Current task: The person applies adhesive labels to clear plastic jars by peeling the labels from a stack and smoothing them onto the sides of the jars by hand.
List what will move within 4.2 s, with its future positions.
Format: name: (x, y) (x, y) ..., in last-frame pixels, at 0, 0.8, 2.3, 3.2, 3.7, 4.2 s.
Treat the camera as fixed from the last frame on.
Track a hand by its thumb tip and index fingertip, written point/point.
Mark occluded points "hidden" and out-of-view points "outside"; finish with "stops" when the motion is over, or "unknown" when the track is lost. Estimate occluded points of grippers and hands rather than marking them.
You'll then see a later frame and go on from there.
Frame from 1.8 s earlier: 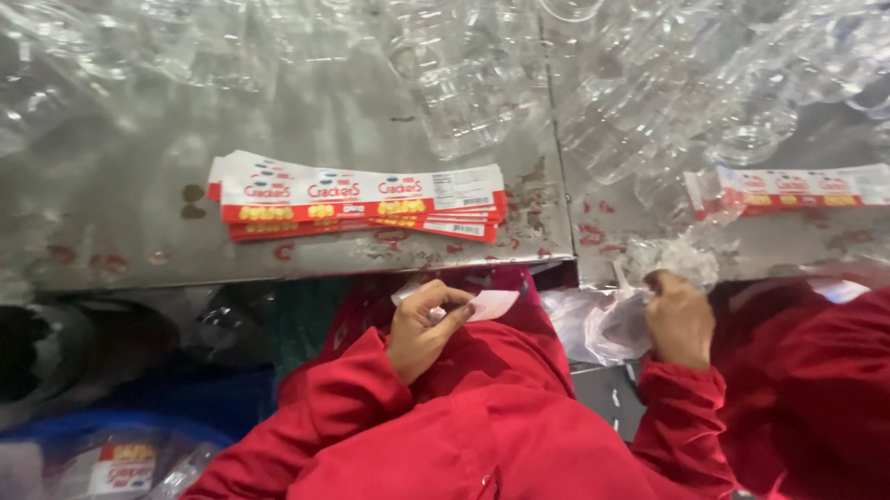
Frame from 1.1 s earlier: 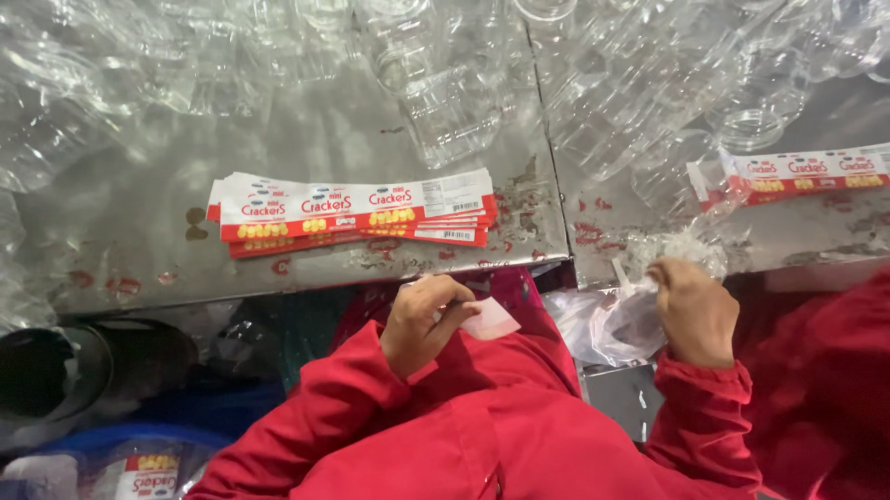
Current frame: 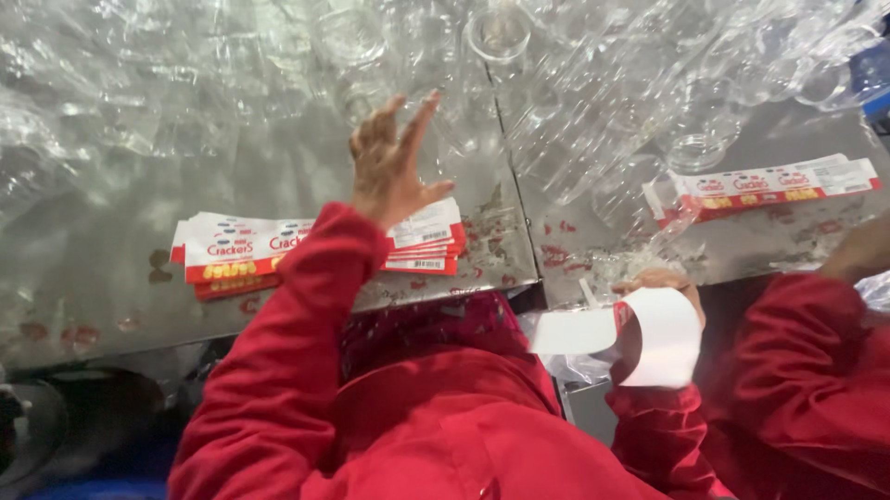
red and white cracker label: (633, 333) (422, 324) (434, 284) (64, 267) (27, 256) (27, 256)
clear plastic jar: (442, 136) (401, 327) (422, 288) (8, 272) outside outside
red and white cracker label: (285, 243) (285, 243) (285, 243) (285, 243) (285, 243) (237, 238)
left hand: (439, 202)/(440, 117) (339, 295)/(392, 261) (439, 339)/(413, 324) (27, 271)/(0, 259) (366, 253)/(343, 201) (348, 244)/(347, 243)
right hand: (623, 300)/(632, 287) (481, 311)/(472, 292) (464, 302)/(457, 283) (493, 283)/(478, 270) (475, 296)/(461, 285) (456, 306)/(441, 295)

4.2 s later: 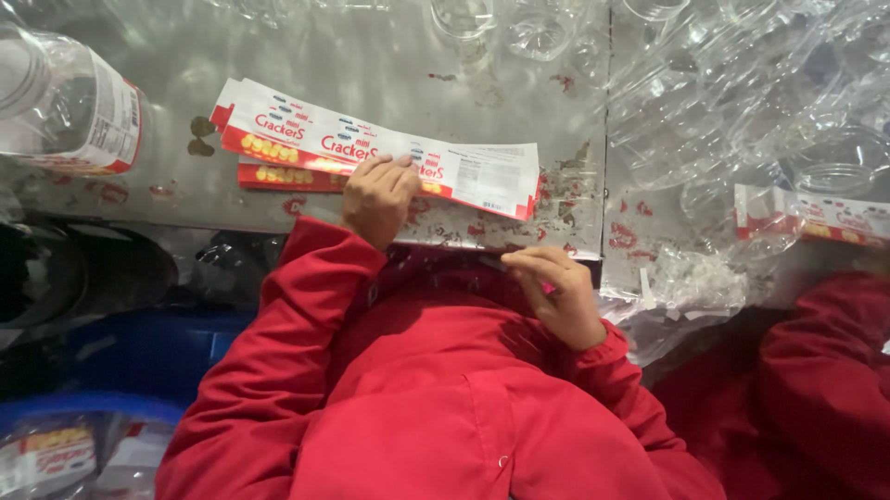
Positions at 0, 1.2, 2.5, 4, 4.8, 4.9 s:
red and white cracker label: (375, 153) (510, 266) (504, 254) (416, 256) (496, 281) (492, 280)
left hand: (414, 177)/(414, 175) (519, 298)/(525, 285) (299, 221)/(300, 213) (376, 252)/(374, 243) (497, 307)/(506, 292) (503, 311)/(514, 292)
right hand: (519, 272)/(509, 257) (518, 285)/(521, 265) (690, 253)/(687, 255) (700, 255)/(699, 249) (527, 286)/(526, 265) (516, 293)/(519, 270)

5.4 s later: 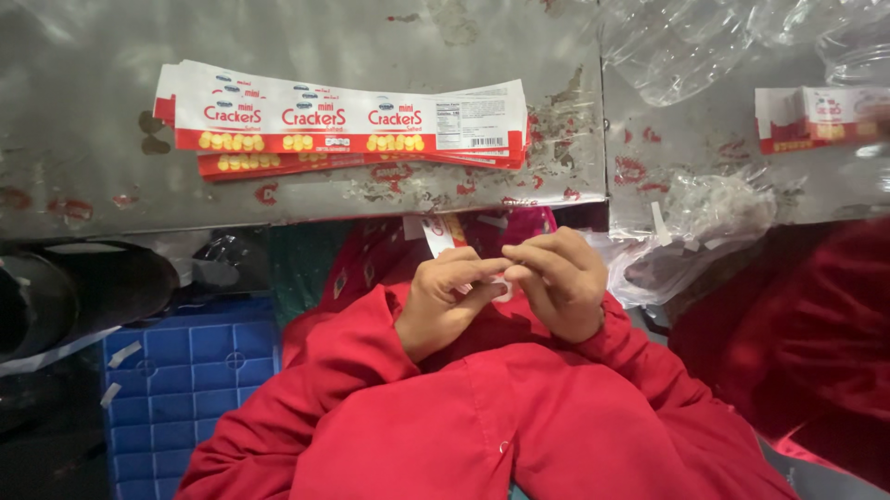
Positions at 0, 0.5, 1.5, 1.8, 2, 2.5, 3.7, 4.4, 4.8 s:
red and white cracker label: (480, 271) (500, 266) (496, 254) (497, 263) (530, 361) (623, 278) (512, 236) (498, 263) (512, 241)
clear plastic jar: hidden hidden hidden hidden hidden hidden (496, 255) (492, 258) (499, 233)
left hand: (501, 291)/(512, 268) (492, 280)/(503, 256) (477, 269)/(483, 253) (480, 256)/(484, 249) (562, 325)/(559, 317) outside (420, 206)/(455, 160) (450, 252)/(452, 186) (433, 237)/(425, 230)
right hand: (509, 267)/(515, 249) (534, 257)/(549, 244) (691, 238)/(699, 229) (672, 255)/(670, 226) (519, 293)/(518, 226) (627, 246)/(622, 232) (554, 228)/(545, 206) (512, 259)/(516, 225) (522, 256)/(642, 232)

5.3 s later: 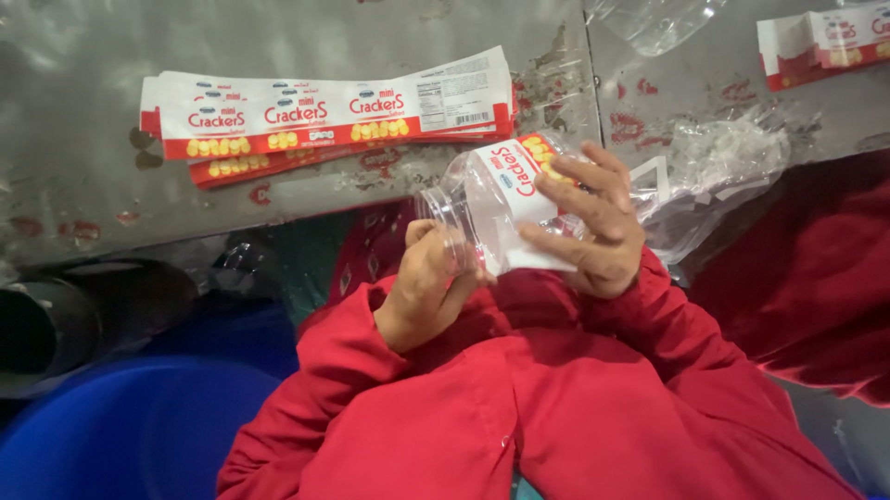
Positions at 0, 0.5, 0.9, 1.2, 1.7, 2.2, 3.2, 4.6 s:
red and white cracker label: (517, 197) (542, 202) (563, 202) (554, 199) (221, 321) outside hidden hidden
clear plastic jar: (503, 206) (528, 207) (548, 206) (536, 206) (164, 325) outside hidden hidden
red and white cracker label: (334, 112) (334, 112) (334, 112) (334, 112) (334, 112) (334, 112) (427, 202) (557, 163)
left hand: (480, 271)/(474, 264) (509, 277)/(504, 258) (521, 275)/(518, 257) (518, 273)/(505, 262) (235, 278)/(177, 302) (342, 186)/(316, 146) (491, 236)/(472, 230) (405, 207)/(398, 209)
right hand: (532, 250)/(526, 234) (571, 236)/(570, 205) (593, 205)/(598, 170) (589, 220)/(596, 186) (548, 198)/(544, 184) (502, 239)/(489, 227) (536, 209)/(576, 143) (668, 162)/(682, 188)

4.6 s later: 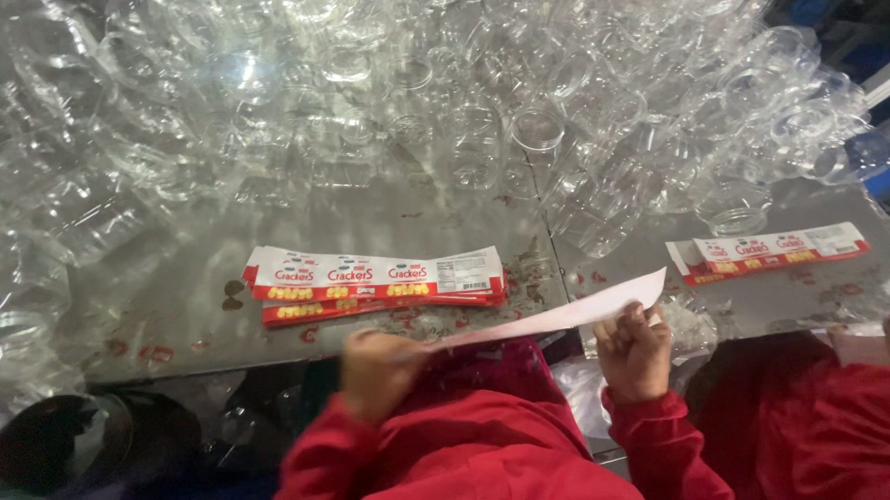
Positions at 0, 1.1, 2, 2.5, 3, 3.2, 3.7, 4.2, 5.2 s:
red and white cracker label: (535, 319) (473, 352) (468, 365) (478, 368) (477, 356) (475, 350) (577, 441) (601, 393) (491, 344)
clear plastic jar: (476, 156) (476, 156) (476, 156) (476, 156) (476, 156) (476, 156) (476, 156) (473, 217) (465, 376)
left hand: (422, 352)/(417, 354) (490, 387)/(495, 372) (479, 392)/(486, 366) (490, 407)/(500, 381) (473, 368)/(475, 364) (452, 339)/(456, 337) (613, 453)/(616, 441) (523, 179)/(523, 119) (424, 346)/(439, 314)
right hand: (614, 321)/(628, 339) (506, 364)/(501, 358) (548, 344)/(549, 341) (585, 348)/(586, 344) (668, 340)/(651, 328) (667, 324)/(654, 312) (570, 409)/(557, 368) (593, 388)/(587, 373) (532, 344)/(526, 334)

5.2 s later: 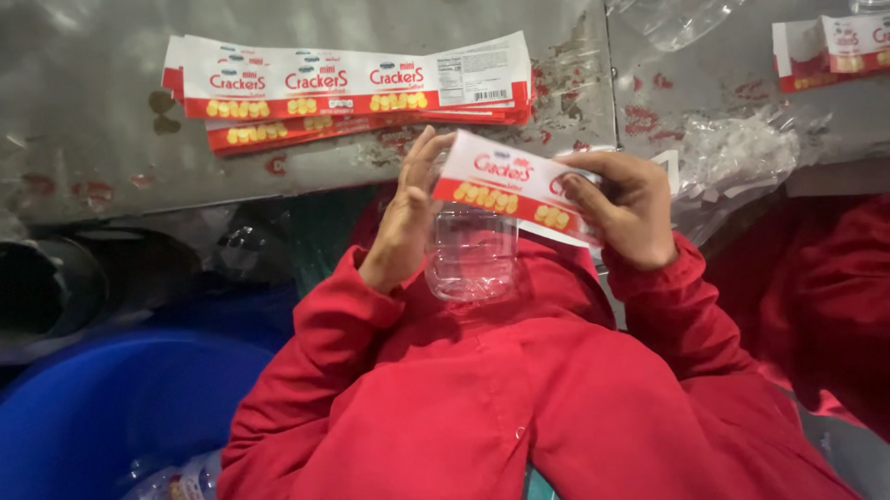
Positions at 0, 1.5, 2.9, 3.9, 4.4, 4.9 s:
red and white cracker label: (512, 187) (522, 190) (88, 92) (30, 104) stops
clear plastic jar: (474, 236) (512, 158) (17, 92) outside stops
red and white cracker label: (355, 81) (355, 81) (355, 81) (339, 92) (420, 131) (447, 183)
left hand: (420, 191)/(441, 139) (468, 236)/(435, 225) (111, 106)/(47, 78) (381, 110)/(382, 111) (455, 208)/(434, 209) (470, 237)/(453, 231)
right hand: (567, 185)/(560, 171) (524, 230)/(586, 208) (470, 288)/(457, 281) (460, 289)/(448, 281) (478, 266)/(481, 183) (511, 227)/(518, 181)

